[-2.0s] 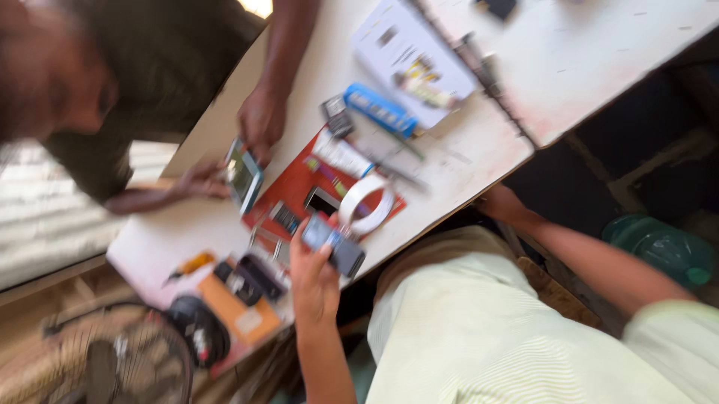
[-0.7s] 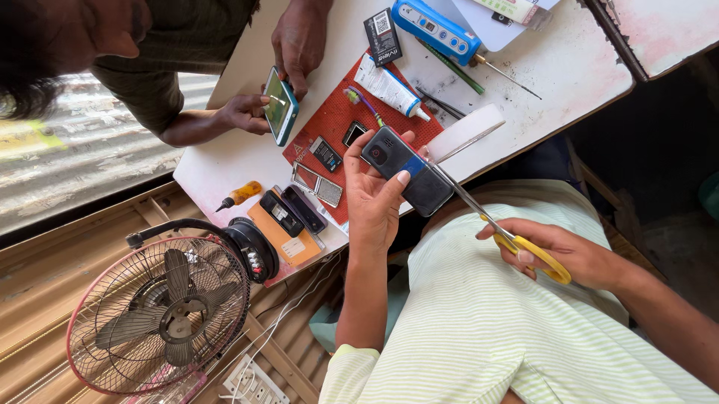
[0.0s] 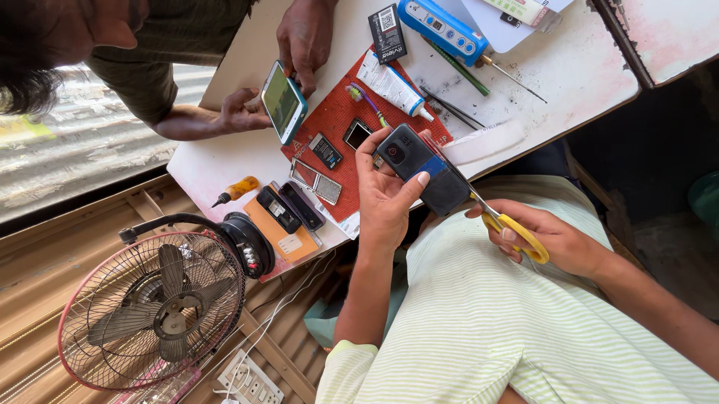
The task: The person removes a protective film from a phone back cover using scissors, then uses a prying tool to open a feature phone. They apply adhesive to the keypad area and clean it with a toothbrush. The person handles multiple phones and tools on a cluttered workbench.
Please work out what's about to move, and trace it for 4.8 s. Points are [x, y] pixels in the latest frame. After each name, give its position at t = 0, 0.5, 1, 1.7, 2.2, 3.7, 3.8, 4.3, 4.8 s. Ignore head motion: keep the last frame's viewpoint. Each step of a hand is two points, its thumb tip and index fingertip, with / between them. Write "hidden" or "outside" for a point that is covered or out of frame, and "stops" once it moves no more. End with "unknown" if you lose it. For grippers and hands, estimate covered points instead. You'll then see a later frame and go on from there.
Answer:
black and red feature phone: [424, 169] [427, 168] [420, 164] [419, 163] [409, 156] [374, 187] [375, 187] [389, 183] [399, 179]
yellow-handled scissors: [489, 210] [491, 209] [489, 210] [484, 207] [475, 196] hidden [599, 48] [606, 43] [606, 43]
white tape roll: [483, 144] [485, 142] [479, 129] [479, 136] [463, 125] [521, 113] stops
left hand: [426, 177]/[389, 131] [427, 175]/[391, 129] [421, 169]/[385, 127] [420, 169]/[383, 125] [410, 162]/[374, 120] [361, 192]/[333, 148] [364, 191]/[333, 151] [396, 190]/[346, 160] [403, 185]/[357, 153]
right hand: [499, 234]/[467, 216] [502, 230]/[468, 215] [498, 232]/[466, 218] [495, 231]/[464, 216] [488, 219]/[459, 205] unknown

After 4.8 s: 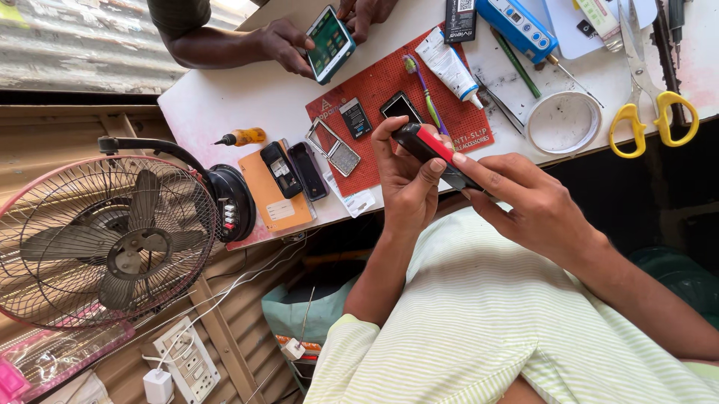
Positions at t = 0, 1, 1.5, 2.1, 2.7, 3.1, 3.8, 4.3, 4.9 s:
black and red feature phone: [438, 155] [467, 163] [479, 162] [464, 141] [501, 67] outside outside hidden hidden
white tape roll: [563, 122] [563, 122] [563, 122] [563, 122] [563, 122] [563, 122] [563, 122] [563, 122] [583, 127]
left hand: [441, 162]/[401, 120] [476, 163]/[464, 124] [492, 163]/[478, 129] [460, 130]/[445, 105] [463, 66]/[452, 53] outside outside [479, 116]/[476, 101] [482, 152]/[479, 143]
right hand: [470, 195]/[460, 160] [477, 176]/[472, 140] [486, 175]/[480, 141] [477, 178]/[484, 131] [554, 53]/[551, 23] outside outside outside [557, 166]/[592, 83]

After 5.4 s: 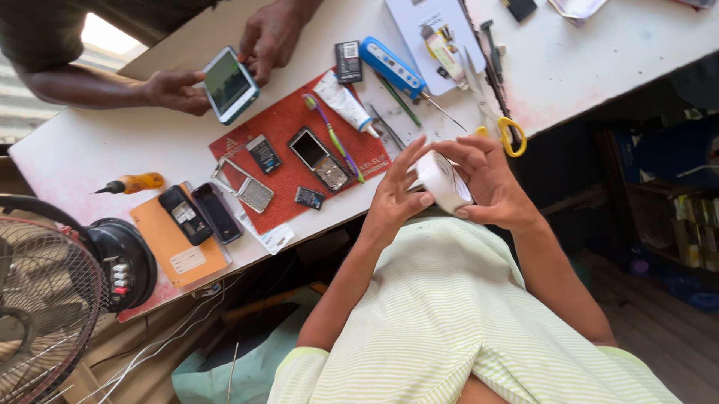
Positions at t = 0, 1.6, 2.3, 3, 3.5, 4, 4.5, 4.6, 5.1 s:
white tape roll: [443, 183] outside hidden hidden hidden hidden hidden hidden hidden
left hand: [432, 195]/[419, 145] [604, 171]/[601, 194] [628, 150]/[623, 175] [626, 147]/[624, 173] [645, 153]/[641, 178] [648, 188]/[640, 203] [514, 215]/[516, 219] [488, 228]/[491, 227] [420, 280]/[432, 248]
right hand: [454, 212]/[457, 134] outside unknown

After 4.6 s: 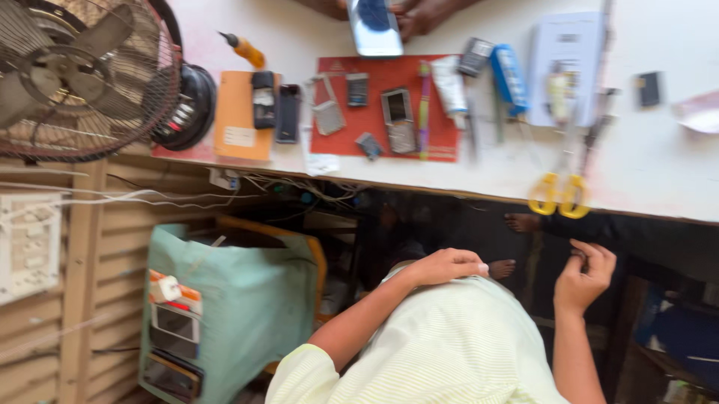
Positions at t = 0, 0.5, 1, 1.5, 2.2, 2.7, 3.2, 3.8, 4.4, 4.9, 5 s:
opened feature phone with screen: [399, 120] [399, 120] [399, 120] [397, 121] [397, 122] [390, 150] [383, 153] [386, 139] [386, 138] [391, 142] [392, 144]
black tweezers: [472, 137] [472, 137] [472, 137] [472, 137] [472, 137] [472, 137] [472, 137] [472, 137] [470, 131] [492, 146] [482, 149]
white keypad dome membrane: [402, 137] [402, 137] [402, 137] [398, 136] [396, 153] [394, 165] [385, 171] [387, 160] [381, 155] [384, 158] [384, 160]
left hand: [495, 266]/[496, 271] [411, 271]/[436, 254] [386, 187]/[399, 186] [364, 162]/[378, 163] [358, 150]/[372, 153] [375, 156]/[387, 143] [374, 159]/[377, 134] [371, 154]/[381, 122] [401, 154]/[385, 107] [405, 159]/[389, 109] [407, 161]/[391, 110]
right hand: [583, 229]/[576, 215] [471, 196]/[460, 188] [402, 129]/[415, 91] [388, 133]/[407, 87] [382, 131]/[411, 83] [380, 163]/[404, 117] [405, 165]/[406, 151] [404, 149]/[403, 136] [463, 151]/[474, 134] [467, 153]/[483, 140] [456, 152]/[472, 139]

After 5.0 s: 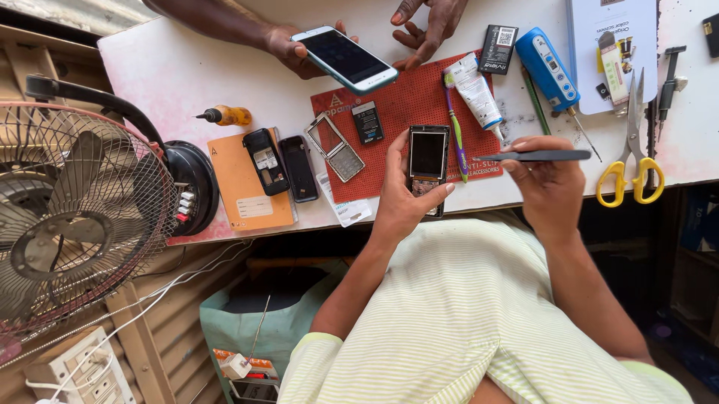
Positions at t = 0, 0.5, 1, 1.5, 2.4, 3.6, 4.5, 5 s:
opened feature phone with screen: [427, 168] [428, 170] [427, 166] [422, 163] [423, 161] [417, 146] [420, 146] [416, 142]
black tweezers: [539, 156] [506, 162] [501, 163] [496, 158] [498, 126] [488, 180] [499, 155] [488, 161]
white keypad dome membrane: [425, 190] [426, 191] [425, 188] [421, 184] [421, 186] [424, 175] [424, 175] [420, 163]
left hand: [452, 187]/[414, 130] [453, 188]/[413, 133] [451, 185]/[410, 131] [448, 180]/[407, 127] [445, 178]/[410, 123] [419, 172]/[387, 113] [418, 165]/[401, 111] [436, 159]/[396, 107]
right hand: [505, 162]/[523, 146] [479, 163]/[491, 151] [476, 159]/[487, 150] [470, 154]/[481, 144] [470, 137]/[485, 120] [460, 181]/[471, 168] [467, 174]/[485, 155] [455, 172]/[468, 154]

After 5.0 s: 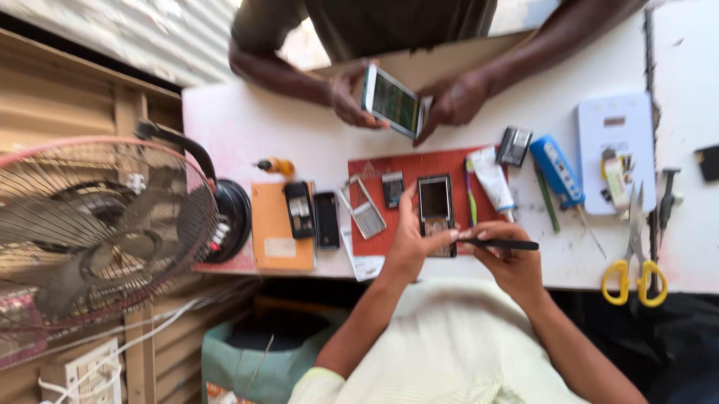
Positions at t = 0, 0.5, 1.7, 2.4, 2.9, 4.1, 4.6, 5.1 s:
opened feature phone with screen: [436, 214] [415, 212] [447, 234] [438, 216] [444, 214] [441, 207] [414, 202] [407, 201]
black tweezers: [500, 244] [471, 241] [527, 262] [537, 254] [535, 240] [521, 251] [539, 227] [490, 255]
white keypad dome membrane: [438, 233] [412, 233] [441, 261] [441, 245] [457, 242] [456, 249] [480, 234] [450, 217]
left hand: [453, 233]/[422, 181] [435, 233]/[406, 182] [397, 217]/[435, 192] [388, 214]/[421, 180] [401, 229]/[416, 177] [396, 214]/[416, 172] [371, 208]/[390, 168] [363, 209]/[384, 171]
right hand: [469, 247]/[482, 234] [451, 247]/[463, 236] [485, 251]/[503, 243] [497, 251]/[522, 239] [502, 240]/[517, 230] [485, 257]/[496, 247] [507, 228]/[518, 225] [465, 246]/[466, 239]

